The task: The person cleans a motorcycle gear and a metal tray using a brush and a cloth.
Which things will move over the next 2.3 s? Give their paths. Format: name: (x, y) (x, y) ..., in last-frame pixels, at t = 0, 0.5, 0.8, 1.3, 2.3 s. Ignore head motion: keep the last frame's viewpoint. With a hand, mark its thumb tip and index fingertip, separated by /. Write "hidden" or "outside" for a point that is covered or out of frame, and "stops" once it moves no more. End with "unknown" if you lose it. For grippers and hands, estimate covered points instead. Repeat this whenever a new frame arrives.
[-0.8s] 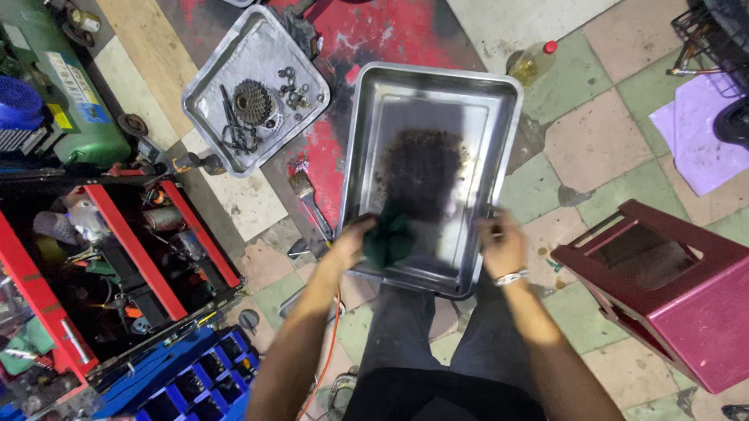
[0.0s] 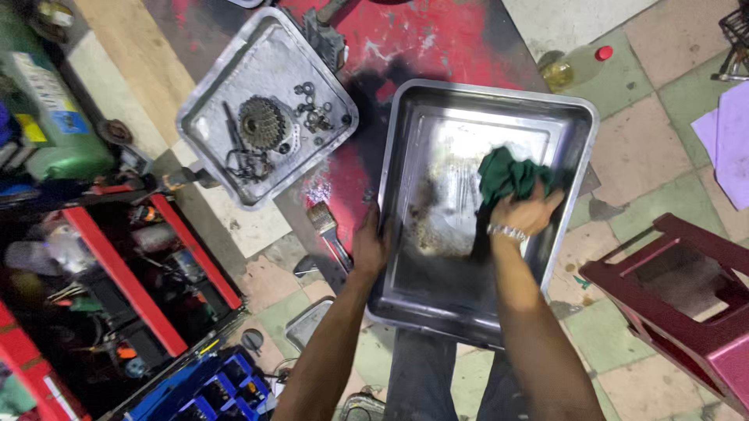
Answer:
green cloth: (510, 179) (458, 107) (419, 128) (437, 126) (481, 300)
large rectangular steel tray: (480, 213) (493, 213) (496, 209) (471, 220) (481, 203)
left hand: (389, 218)/(376, 199) (390, 233)/(373, 211) (398, 229)/(381, 210) (387, 229)/(373, 211) (396, 212)/(382, 196)
right hand: (512, 192)/(539, 176) (424, 118)/(476, 105) (414, 142)/(409, 116) (448, 142)/(431, 121) (491, 298)/(514, 293)

